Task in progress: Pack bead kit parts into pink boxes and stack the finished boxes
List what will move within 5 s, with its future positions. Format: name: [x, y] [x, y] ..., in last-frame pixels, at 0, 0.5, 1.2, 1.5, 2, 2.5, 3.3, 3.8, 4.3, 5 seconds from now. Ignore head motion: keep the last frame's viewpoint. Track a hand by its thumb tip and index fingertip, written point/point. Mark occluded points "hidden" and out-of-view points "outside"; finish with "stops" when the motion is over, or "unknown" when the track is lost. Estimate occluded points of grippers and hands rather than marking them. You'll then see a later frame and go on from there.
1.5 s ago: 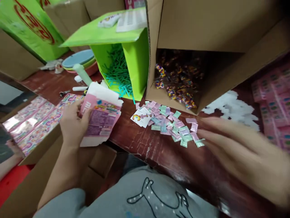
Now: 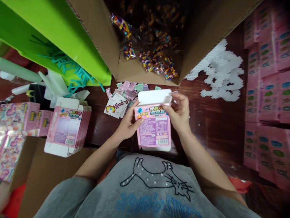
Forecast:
pink bead kit box: [154, 124] [150, 134] [155, 139] [123, 138] [121, 134] [122, 132] [147, 136] [150, 139] [145, 136] [139, 139]
bead pattern card: [116, 107] [116, 107] [116, 107] [116, 107] [121, 108] [152, 74] [191, 115] [220, 107] [216, 108] [216, 114]
bag of colorful beads: hidden hidden hidden hidden hidden hidden [178, 113] [211, 97] [197, 104] [194, 113]
left hand: [142, 121]/[137, 102] [137, 115]/[137, 110] [150, 128]/[146, 123] [101, 137]/[95, 137] [100, 130]/[98, 129] [102, 125]/[99, 125] [131, 135]/[126, 125] [146, 141]/[162, 127] [142, 135]/[143, 120] [136, 140]/[133, 121]
right hand: [160, 108]/[169, 98] [166, 120]/[165, 111] [172, 114]/[167, 118] [114, 111]/[104, 110] [111, 104]/[115, 105] [156, 72]/[160, 67] [193, 114]/[199, 113] [211, 108]/[215, 104] [205, 112]/[209, 104] [209, 114]/[204, 106]

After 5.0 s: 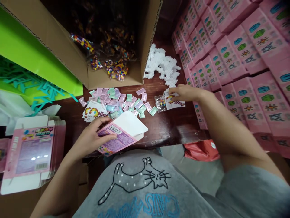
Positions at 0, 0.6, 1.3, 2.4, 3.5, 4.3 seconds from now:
pink bead kit box: [120, 134] [110, 122] [120, 132] [68, 154] [112, 125] [120, 127]
bead pattern card: [174, 99] [168, 106] [117, 115] hidden hidden hidden
teal plastic tweezers: hidden hidden hidden hidden [119, 125] [109, 124]
left hand: [116, 134]/[111, 121] [108, 122]/[101, 114] [118, 133]/[108, 117] [71, 160]/[65, 162] [114, 138]/[98, 128] [116, 135]/[95, 119]
right hand: [170, 100]/[165, 96] [171, 104]/[164, 102] [123, 117]/[116, 109] [51, 96]/[49, 94] [116, 123]/[112, 119] [137, 124]/[132, 103]

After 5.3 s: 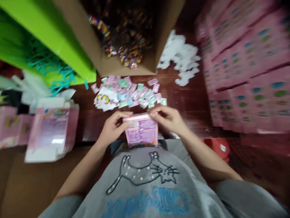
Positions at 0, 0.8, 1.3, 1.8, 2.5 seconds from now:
pink bead kit box: [141, 130] [152, 125] [143, 109] [144, 101] [147, 109]
pile of white pegboards: [180, 56] [180, 56] [164, 58] hidden hidden
left hand: [130, 123]/[127, 118] [134, 110]/[130, 109] [125, 98]/[122, 101] [128, 94]/[124, 98] [127, 91]/[121, 94]
right hand: [147, 116]/[146, 115] [166, 111]/[162, 93] [155, 28]/[159, 24] unknown

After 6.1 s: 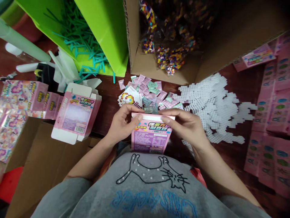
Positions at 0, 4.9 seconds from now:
pink bead kit box: [151, 133] [139, 135]
bead pattern card: [130, 99] [154, 112]
left hand: [142, 117]/[140, 114] [137, 136]/[132, 119]
right hand: [162, 119]/[160, 116] [158, 110]/[151, 99]

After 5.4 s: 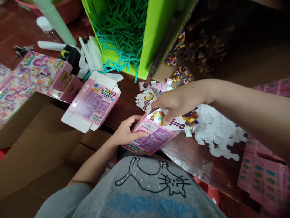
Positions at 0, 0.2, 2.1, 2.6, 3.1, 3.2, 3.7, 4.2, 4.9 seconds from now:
pink bead kit box: [150, 134] [143, 124] [175, 128] [178, 136] [190, 127] [195, 127] [201, 135] [195, 133] [205, 135]
teal plastic tweezers: hidden hidden hidden [208, 140] [218, 125] [218, 123] [218, 126] [219, 130] [219, 125]
left hand: [148, 133]/[145, 119] [140, 125]/[136, 113] [160, 141]/[157, 127] [162, 149]/[156, 129] [170, 143]/[161, 111] [172, 145]/[165, 114] [178, 147]/[183, 116] [178, 144]/[176, 109] unknown

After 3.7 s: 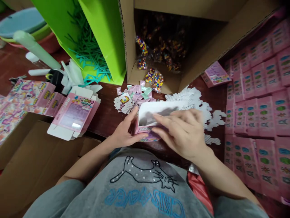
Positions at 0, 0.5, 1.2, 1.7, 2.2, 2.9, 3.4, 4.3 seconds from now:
pink bead kit box: [152, 122] [151, 123] [157, 122] [155, 127] [153, 127] [150, 136] [151, 141] [154, 145]
teal plastic tweezers: [166, 113] [167, 116] [166, 112] [169, 121] hidden hidden hidden hidden
left hand: [146, 138]/[136, 109] [143, 135]/[130, 105] unknown
right hand: [155, 130]/[153, 117] [167, 117]/[170, 103] [170, 109]/[174, 106] [178, 119]/[175, 121] [166, 126]/[158, 127] [162, 131]/[163, 122] [163, 128]/[165, 128] [165, 141]/[165, 128]

